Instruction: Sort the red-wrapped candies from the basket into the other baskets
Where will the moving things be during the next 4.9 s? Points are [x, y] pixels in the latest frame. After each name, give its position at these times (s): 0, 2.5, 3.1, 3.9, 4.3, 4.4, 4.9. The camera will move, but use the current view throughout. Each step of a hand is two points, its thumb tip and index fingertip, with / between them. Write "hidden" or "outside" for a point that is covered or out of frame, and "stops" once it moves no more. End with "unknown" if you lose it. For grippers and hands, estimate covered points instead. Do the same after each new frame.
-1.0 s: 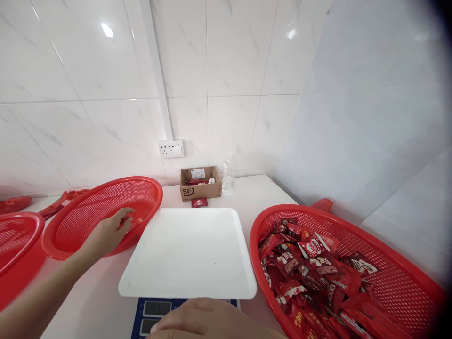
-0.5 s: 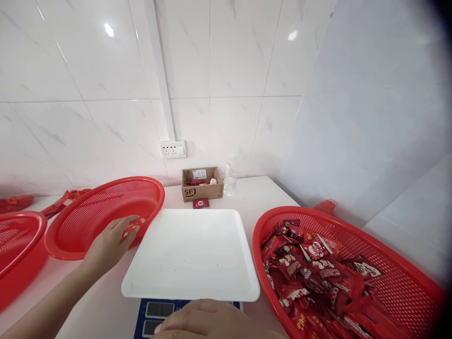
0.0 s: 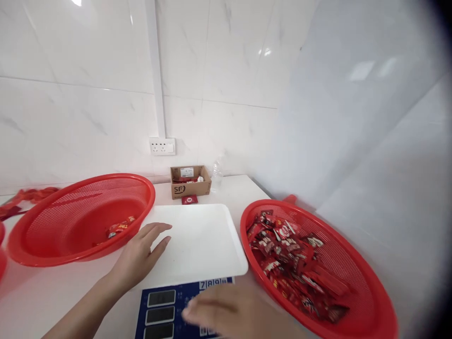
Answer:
red and white candy: hidden hidden [194, 232] [184, 229] [172, 238] [172, 238] [183, 252]
dark red candy: hidden hidden [183, 246] [158, 231] [155, 236] [155, 238] [151, 245]
left hand: [168, 237]/[170, 229] [163, 249]/[175, 243] [174, 253]/[185, 231] [160, 228]/[168, 218] [162, 234]/[167, 245] [161, 235]/[167, 245] [168, 246]/[174, 236]

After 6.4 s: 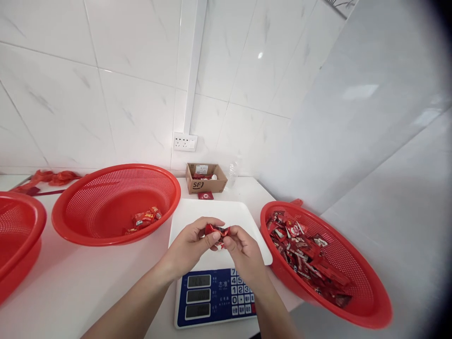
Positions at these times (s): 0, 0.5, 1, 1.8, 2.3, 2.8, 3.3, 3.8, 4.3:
red and white candy: hidden hidden [215, 243] [225, 242] [217, 248] [212, 242] [199, 228] [205, 227] [201, 231]
dark red candy: [218, 234] [221, 236] [232, 244] [229, 229] [224, 228] stops
small red candy with yellow lettering: hidden hidden hidden hidden hidden hidden hidden [255, 240] [227, 245]
left hand: [223, 231]/[224, 226] [225, 237]/[222, 241] [221, 228]/[225, 236] [219, 238]/[224, 232] [222, 266]/[223, 260] [218, 262]/[218, 262] [207, 243]/[208, 237] [211, 246]/[212, 232] [231, 273]/[235, 246]
right hand: [226, 234]/[223, 240] [222, 240]/[222, 246] [222, 240]/[220, 255] [233, 242]/[227, 227] [284, 245]/[276, 233] [292, 264]/[286, 269] [293, 257]/[297, 267] [260, 237]/[256, 238] [294, 264]/[284, 254]

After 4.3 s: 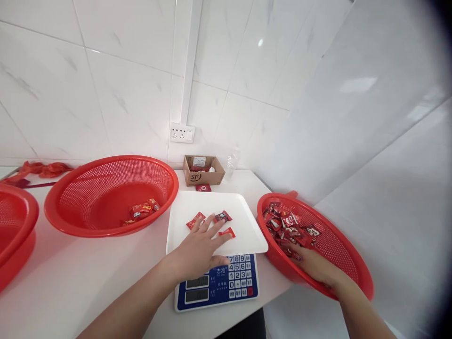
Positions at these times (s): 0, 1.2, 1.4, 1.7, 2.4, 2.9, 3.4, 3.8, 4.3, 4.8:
small red candy with yellow lettering: [227, 234] [218, 237] [213, 238] stops
large red candy packet with black characters: hidden hidden hidden [302, 240] [245, 255] [246, 261] [248, 259] [253, 264] [249, 252] [253, 267]
left hand: [229, 260]/[233, 236] [225, 257]/[217, 249] [217, 252]/[211, 246] [216, 251]/[217, 236] [242, 264]/[224, 272] [245, 274]/[219, 271] [245, 268]/[222, 272] [243, 261]/[225, 273] [241, 254]/[224, 267] [251, 280]/[226, 280]
right hand: [288, 251]/[279, 242] [286, 255]/[275, 253] [290, 261]/[278, 258] [296, 241]/[294, 237] [247, 261]/[241, 257] [242, 260]/[239, 270] [238, 276]/[227, 274] [240, 269]/[233, 282] [245, 257]/[240, 273] [247, 273]/[233, 281]

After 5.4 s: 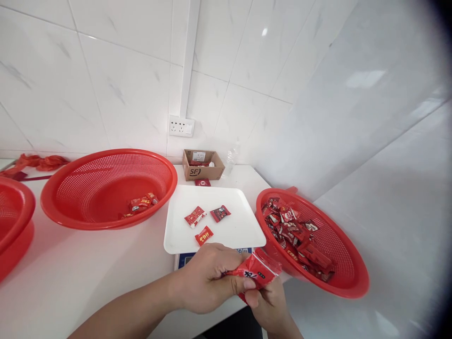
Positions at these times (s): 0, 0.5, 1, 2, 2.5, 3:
large red candy packet with black characters: [256, 270] [256, 265] [253, 266] [248, 255] [247, 246] [240, 254]
left hand: [261, 283]/[245, 303] [253, 264]/[233, 276] [249, 264]/[229, 280] [246, 270]/[222, 269] [241, 254]/[223, 261] [246, 257]/[236, 261]
right hand: [253, 301]/[238, 295] [240, 273]/[230, 272] [248, 282]/[228, 270] unknown

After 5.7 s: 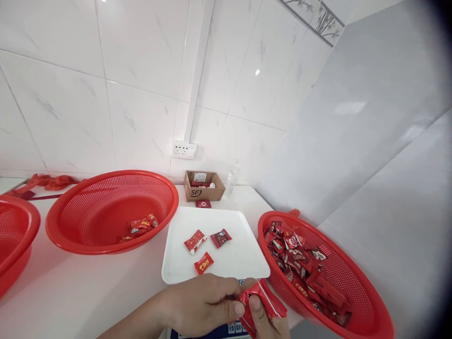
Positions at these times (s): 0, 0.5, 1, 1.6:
large red candy packet with black characters: [260, 303] [256, 285] [256, 283] [246, 286]
left hand: [249, 306]/[235, 322] [244, 289]/[240, 305] [242, 284]/[236, 302] [248, 289]/[236, 303]

